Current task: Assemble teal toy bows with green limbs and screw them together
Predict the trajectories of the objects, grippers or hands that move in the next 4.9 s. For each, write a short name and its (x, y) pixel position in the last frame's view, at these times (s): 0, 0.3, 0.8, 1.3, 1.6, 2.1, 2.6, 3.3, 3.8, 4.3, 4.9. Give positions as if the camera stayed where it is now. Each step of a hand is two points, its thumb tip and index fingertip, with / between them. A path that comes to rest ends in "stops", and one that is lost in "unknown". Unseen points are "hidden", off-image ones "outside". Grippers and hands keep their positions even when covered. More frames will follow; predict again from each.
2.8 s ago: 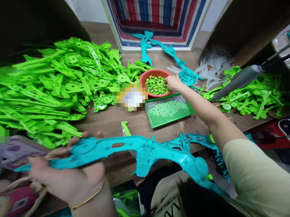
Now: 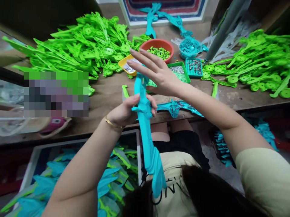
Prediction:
teal bow cover shell: (145, 115) (147, 55) (164, 57) (163, 58) (163, 58) (163, 58) (163, 58) (164, 60) (171, 98) (177, 92) (177, 101)
green bow limb with clear blade: (126, 93) (126, 93) (126, 99) (126, 103) (128, 101) (129, 100) (129, 100) (130, 104) (131, 97) stops
left hand: (141, 83)/(156, 104) (111, 81)/(122, 87) (144, 113)/(142, 107) (144, 115)/(142, 109) (144, 114)/(145, 110) (143, 115)/(145, 110) (144, 115)/(145, 109) (132, 117)/(128, 114) (124, 119)/(126, 121) (123, 118)/(135, 120) (121, 118)/(135, 121)
right hand: (146, 86)/(127, 67) (163, 63)/(161, 45) (160, 82)/(160, 80) (147, 112)/(147, 113) (147, 112)/(147, 114) (148, 113)/(147, 114) (149, 104)/(147, 100) (181, 74)/(184, 62) (196, 100)/(191, 91) (204, 101)/(199, 89) (204, 104)/(196, 93)

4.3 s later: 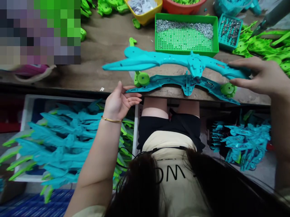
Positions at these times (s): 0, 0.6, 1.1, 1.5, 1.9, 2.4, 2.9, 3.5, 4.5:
teal bow cover shell: (195, 64) (190, 77) (190, 73) (189, 72) (184, 71) (193, 71) (187, 71) (203, 66) (197, 67)
green bow limb with clear blade: (228, 89) (228, 89) (228, 89) (228, 89) (228, 89) (240, 71) (235, 72) (238, 64) (238, 64)
right hand: (228, 82)/(227, 64) (223, 88)/(220, 71) (226, 86)/(221, 69) (222, 84)/(219, 69) (234, 77)/(233, 62) (228, 84)/(237, 75) (229, 87)/(231, 84) (243, 75)/(236, 74) (235, 75)/(230, 74)

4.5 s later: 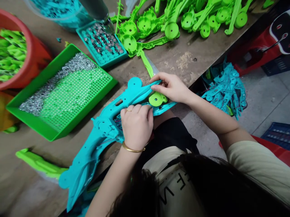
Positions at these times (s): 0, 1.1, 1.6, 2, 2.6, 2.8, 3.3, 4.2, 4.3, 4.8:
teal bow cover shell: (105, 127) (103, 128) (103, 127) (99, 132) (113, 134) (113, 135) (117, 134) (119, 122) (119, 120) (119, 123)
left hand: (152, 110)/(150, 111) (147, 115)/(149, 111) (155, 122)/(149, 109) (152, 127)/(148, 114) (96, 169)/(71, 157) (92, 179)/(60, 166) (66, 193)/(71, 185) (37, 216)/(80, 184) (51, 204)/(80, 184) (75, 191)/(80, 184)
right hand: (151, 88)/(149, 85) (152, 89)/(151, 87) (134, 102)/(120, 87) (137, 108)/(124, 91) (152, 123)/(139, 104) (154, 123)/(140, 104) (158, 123)/(143, 104) (156, 112)/(143, 97) (156, 110)/(144, 94) (155, 117)/(145, 94)

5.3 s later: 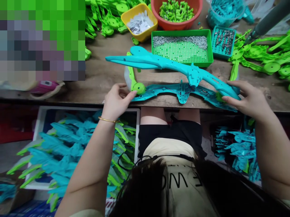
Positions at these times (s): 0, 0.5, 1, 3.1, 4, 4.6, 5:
teal bow cover shell: (194, 75) (194, 77) (189, 83) (187, 87) (190, 81) (196, 79) (198, 81)
green bow limb with clear blade: (131, 76) (135, 76) hidden (162, 57) (184, 55) (194, 54) (200, 57)
green bow limb with clear blade: (235, 71) (235, 71) (235, 71) (235, 71) (223, 74) (230, 71) (233, 72)
left hand: (136, 93)/(128, 87) (145, 90)/(132, 77) unknown
right hand: (222, 98)/(226, 83) (222, 98)/(225, 83) (220, 99)/(223, 84) (219, 102)/(224, 84) (234, 92)/(230, 92) (227, 107)/(222, 106) (242, 102)/(226, 105)

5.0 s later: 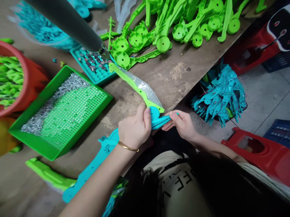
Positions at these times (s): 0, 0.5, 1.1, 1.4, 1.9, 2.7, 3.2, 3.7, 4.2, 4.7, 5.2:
teal bow cover shell: (109, 145) (113, 145) (122, 144) (119, 146) (118, 141) (124, 141) (113, 146) (102, 154) (106, 149) (106, 147) (106, 150)
green bow limb with clear blade: (50, 175) (36, 197) (17, 216) outside outside (35, 211) (17, 208) (3, 211) (7, 207) (6, 209) (7, 211)
green bow limb with clear blade: (138, 87) (156, 86) (156, 84) (151, 69) (138, 61) (132, 85) (132, 95) (124, 95) (131, 89) (127, 81) (122, 78)
left hand: (147, 110)/(141, 108) (153, 108)/(148, 106) (116, 121)/(118, 119) (96, 157)/(104, 159) (98, 166)/(102, 168) (104, 164)/(106, 166) (88, 172)/(92, 173) (61, 180)/(79, 174) (68, 172)/(78, 170) (69, 170)/(78, 170) (66, 173)/(77, 166)
right hand: (170, 113)/(165, 117) (164, 119)/(162, 115) (166, 118)/(165, 113) (167, 110)/(166, 106) (118, 145)/(132, 143) outside/(108, 200) (118, 162)/(128, 153) (65, 29)/(72, 20) (96, 34)/(101, 31) (116, 134)/(120, 133) (120, 134)/(120, 134)

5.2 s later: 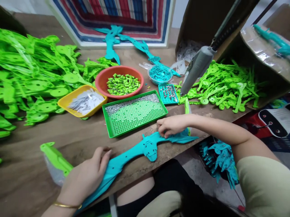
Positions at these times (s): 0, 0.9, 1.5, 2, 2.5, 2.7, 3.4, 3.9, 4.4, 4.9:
teal bow cover shell: (150, 147) (167, 142) stops
green bow limb with clear blade: (56, 163) (86, 160) (116, 156) (115, 156) (116, 158) (114, 159) (117, 156) (117, 157) (118, 157) (115, 160)
green bow limb with clear blade: (188, 107) (193, 111) stops
grey electric screwdriver: (197, 70) (208, 64) (113, 85) (114, 92) (81, 104) (82, 105) (125, 90) (119, 91) (113, 85) (79, 108)
left hand: (109, 153)/(107, 154) (130, 151)/(128, 155) (105, 138)/(98, 132) (103, 139)/(102, 135) (105, 140)/(108, 136) (105, 140)/(107, 137) (106, 138)/(106, 136) (106, 139)/(107, 136) (104, 139)/(107, 135) (104, 141)/(106, 137)
right hand: (167, 139)/(165, 139) (194, 75)/(191, 68) (88, 99)/(97, 96) (90, 102)/(96, 101) (41, 129)/(60, 124) (47, 129)/(62, 125) (102, 101)/(106, 98) (96, 103)/(103, 102) (82, 103)/(89, 99) (41, 131)/(70, 128)

